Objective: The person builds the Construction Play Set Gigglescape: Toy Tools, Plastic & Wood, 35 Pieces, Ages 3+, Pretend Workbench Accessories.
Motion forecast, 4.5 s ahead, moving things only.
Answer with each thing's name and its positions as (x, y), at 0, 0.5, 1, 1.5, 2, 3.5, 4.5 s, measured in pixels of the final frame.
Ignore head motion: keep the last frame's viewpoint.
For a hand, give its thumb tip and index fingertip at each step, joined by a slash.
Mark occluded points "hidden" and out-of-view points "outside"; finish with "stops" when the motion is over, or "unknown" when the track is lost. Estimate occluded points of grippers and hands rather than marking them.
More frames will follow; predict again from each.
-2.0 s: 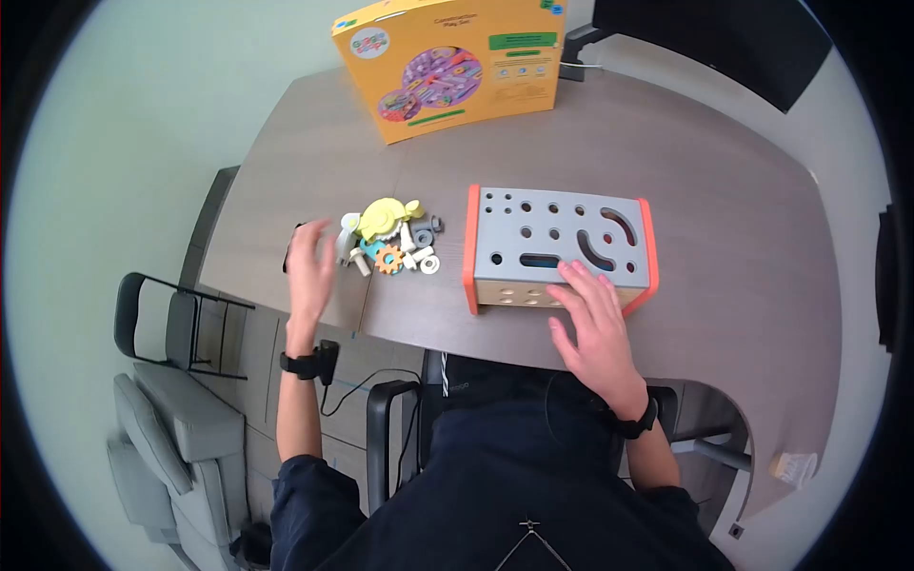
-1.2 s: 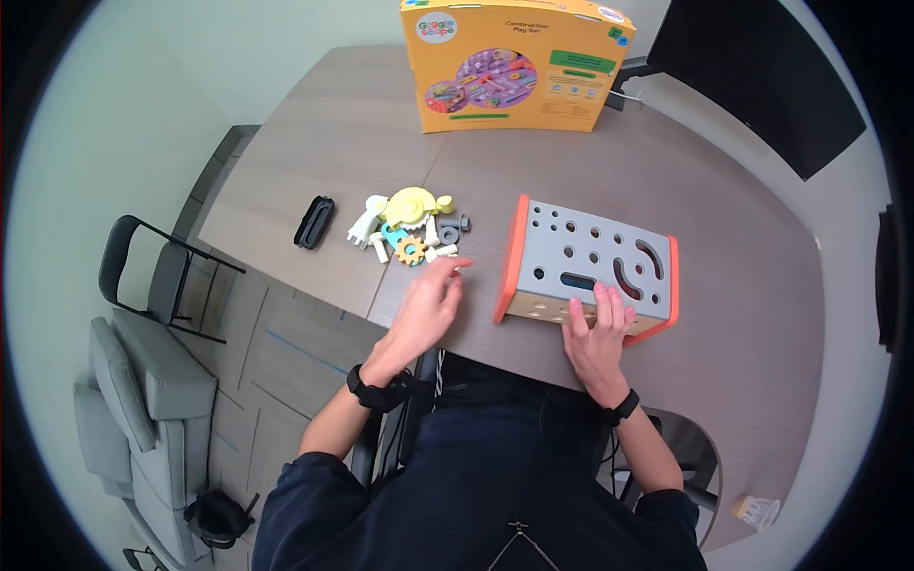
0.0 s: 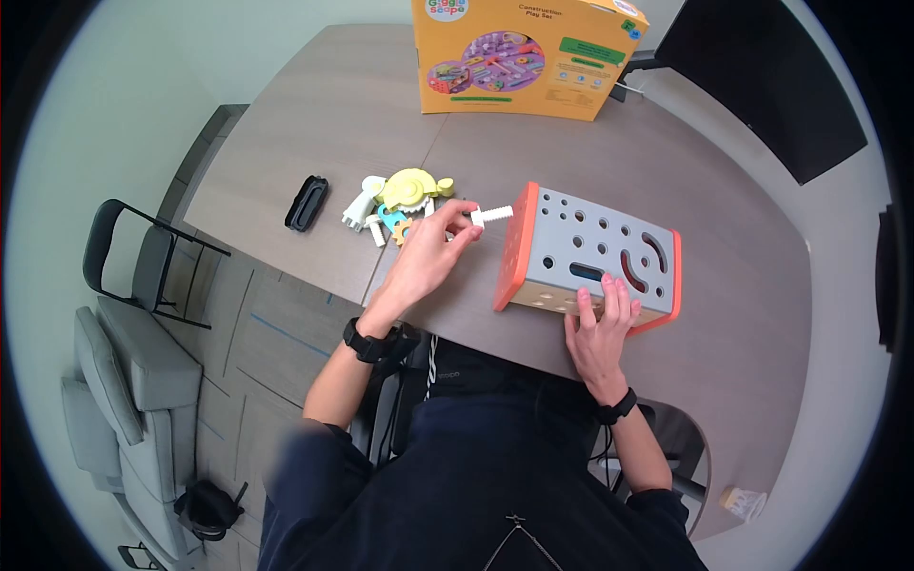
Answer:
toy toolbox workbench with orange ends: (593, 257) (605, 238) (571, 294) (559, 285) (616, 255) stops
white toy bolt: (490, 216) (458, 243) (436, 243) (444, 233) (456, 210) (421, 259) (462, 274)
white toy nut: (452, 249) (452, 249) (452, 249) (452, 249) (452, 249) (452, 249) (558, 301)
left hand: (477, 229)/(474, 209) (445, 257)/(441, 242) (425, 257)/(424, 245) (429, 245)/(443, 240) (440, 220)/(456, 206) (412, 271)/(418, 274) (451, 285)/(450, 278)
right hand: (577, 308)/(576, 290) (637, 277)/(674, 202) (615, 273)/(600, 276) (596, 265)/(576, 279) (644, 299)/(638, 274) (487, 353)/(477, 324) (555, 312)/(559, 292)

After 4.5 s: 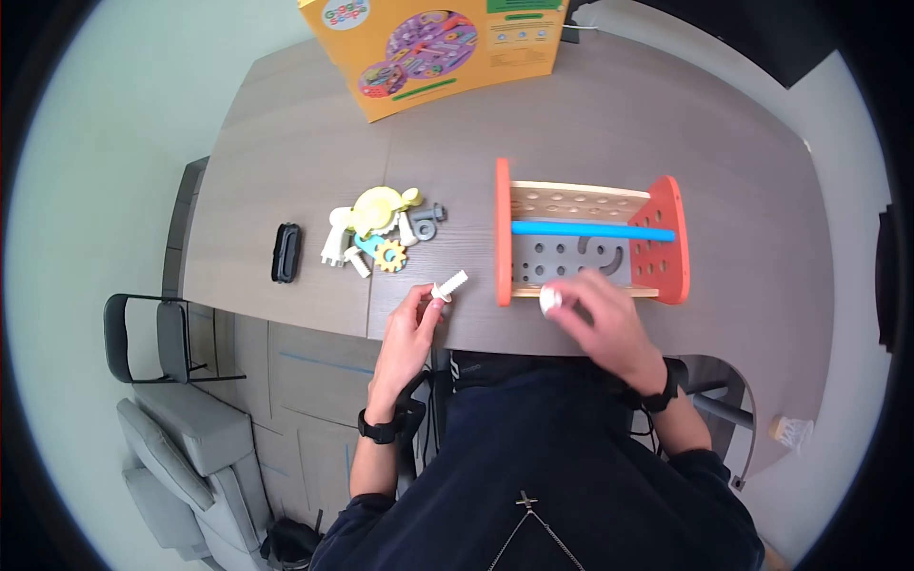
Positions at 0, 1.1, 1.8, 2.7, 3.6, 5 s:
white toy bolt: (450, 285) (499, 294) stops
white toy nut: (550, 300) (534, 286) hidden hidden hidden hidden
left hand: (442, 301)/(441, 292) (487, 302)/(488, 288) (485, 295)/(488, 304) (486, 297)/(483, 296) (487, 298)/(482, 294) (496, 303)/(493, 296)
right hand: (549, 314)/(548, 291) (542, 287)/(541, 272) (529, 294)/(525, 281) stops

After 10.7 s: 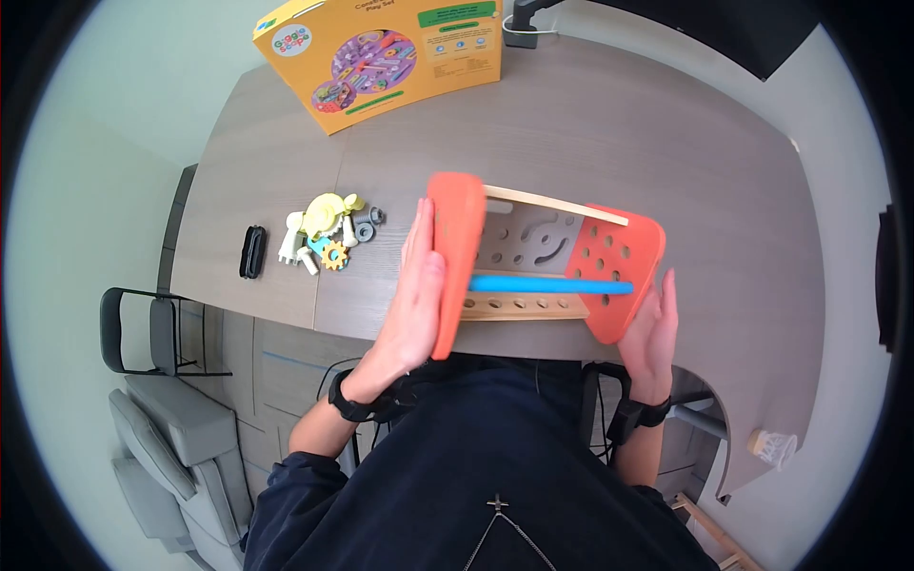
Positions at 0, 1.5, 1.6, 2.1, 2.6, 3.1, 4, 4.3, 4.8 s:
toy toolbox workbench with orange ends: (540, 264) (490, 256) (487, 254) (484, 226) stops
white toy bolt: (348, 233) (348, 233) (348, 233) (348, 233) (348, 233) (348, 233) (344, 231) (343, 231) (339, 254)
left hand: (437, 255)/(430, 210) (346, 255)/(375, 223) (345, 246)/(382, 222) (365, 217)/(397, 201) (359, 236)/(358, 206) (350, 261)/(344, 231) (351, 253)/(345, 236) (351, 251)/(345, 238) (340, 274)/(334, 253)
right hand: (673, 271)/(630, 246) (637, 252)/(600, 221) (622, 250)/(595, 211) (602, 218)/(564, 204) (596, 208)/(563, 197) (598, 213)/(592, 192) (601, 244)/(605, 215) (605, 247)/(608, 217) (465, 324)/(444, 291)

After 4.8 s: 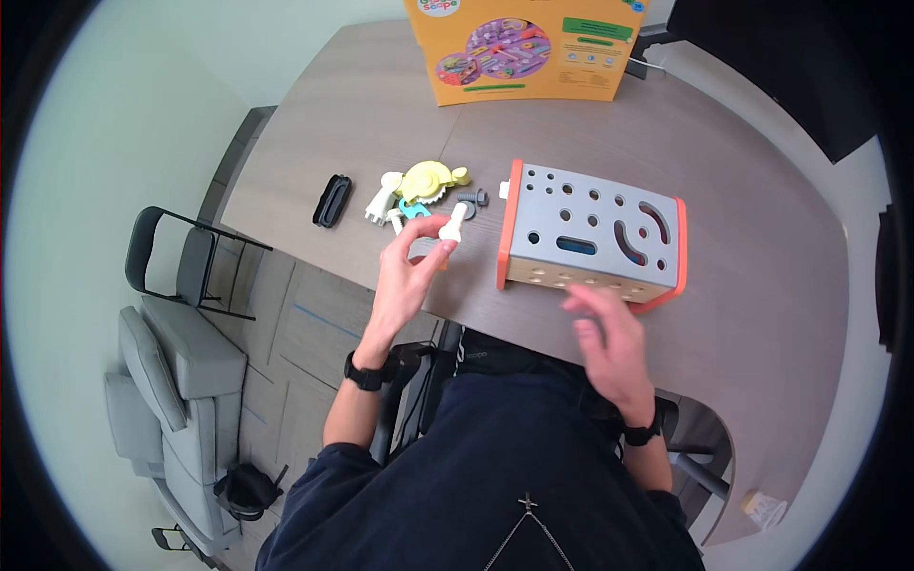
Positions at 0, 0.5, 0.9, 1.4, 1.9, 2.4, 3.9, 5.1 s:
white toy bolt: (453, 224) (520, 282) (529, 302) (543, 331) (563, 296) (561, 290) (561, 288) (565, 275)
orange toy gear: hidden (496, 308) (504, 284) (549, 322) (559, 308) (559, 298) (562, 281) (565, 266)
left hand: (452, 244)/(448, 221) (505, 312)/(507, 282) (477, 263)/(501, 252) (535, 311)/(552, 298) (540, 328)/(557, 270) (560, 312)/(559, 245) (561, 296)/(558, 251) (475, 244)/(478, 211)
right hand: (580, 321)/(573, 286) (512, 312)/(507, 269) (554, 307)/(515, 287) (541, 334)/(550, 310) (561, 322)/(570, 305) (564, 313)/(564, 290) (570, 298)/(582, 282) (610, 286)/(618, 248)

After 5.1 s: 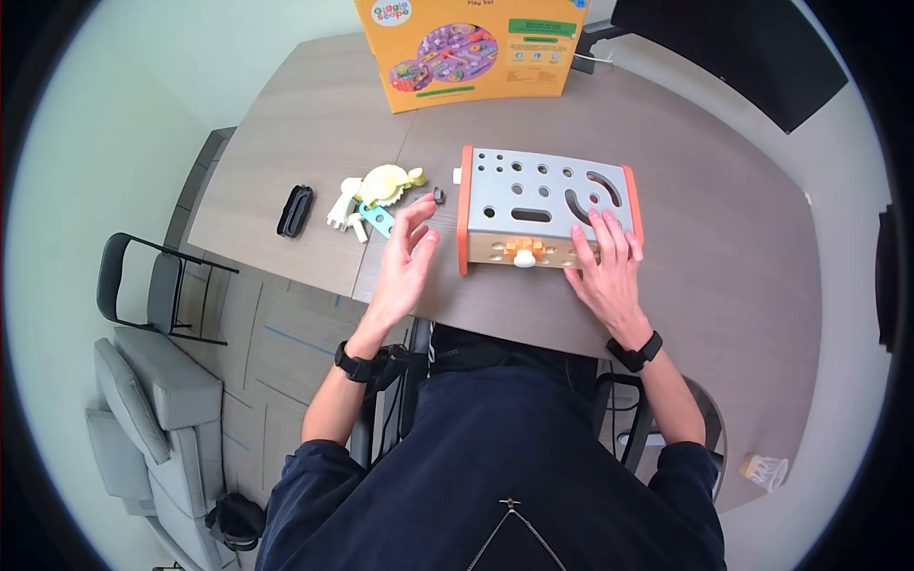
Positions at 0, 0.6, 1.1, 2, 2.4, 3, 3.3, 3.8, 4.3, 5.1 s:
toy toolbox workbench with orange ends: (550, 208) (543, 245) (532, 275) stops
white toy bolt: (457, 176) (520, 176) (512, 222) stops
white toy nut: hidden (520, 165) (512, 213) stops
white toy bolt: (524, 258) (580, 223) (560, 265) stops
gray toy nut: (426, 207) (426, 207) (426, 207) hidden hidden hidden hidden (442, 254) (528, 269) hidden
gray toy bolt: (436, 196) (436, 196) (436, 196) (436, 196) (450, 205) (469, 247) (466, 257) (461, 275) (547, 280) (594, 305)
left hand: (434, 233)/(435, 202) (497, 277)/(494, 231) (487, 301)/(486, 267) (435, 215)/(422, 187) (438, 214)/(428, 204) (464, 254)/(462, 241) (469, 282)/(466, 271) (453, 266)/(453, 248) (529, 289)/(544, 250) (505, 296)/(509, 286)
right hand: (571, 266)/(572, 224) (591, 286)/(570, 278) (569, 310)/(563, 322) (582, 303)/(576, 298) (597, 295)/(587, 290) (604, 282)/(593, 276) (602, 284)/(593, 279) (607, 284)/(599, 275) (534, 308)/(543, 260) (590, 304)/(589, 295)

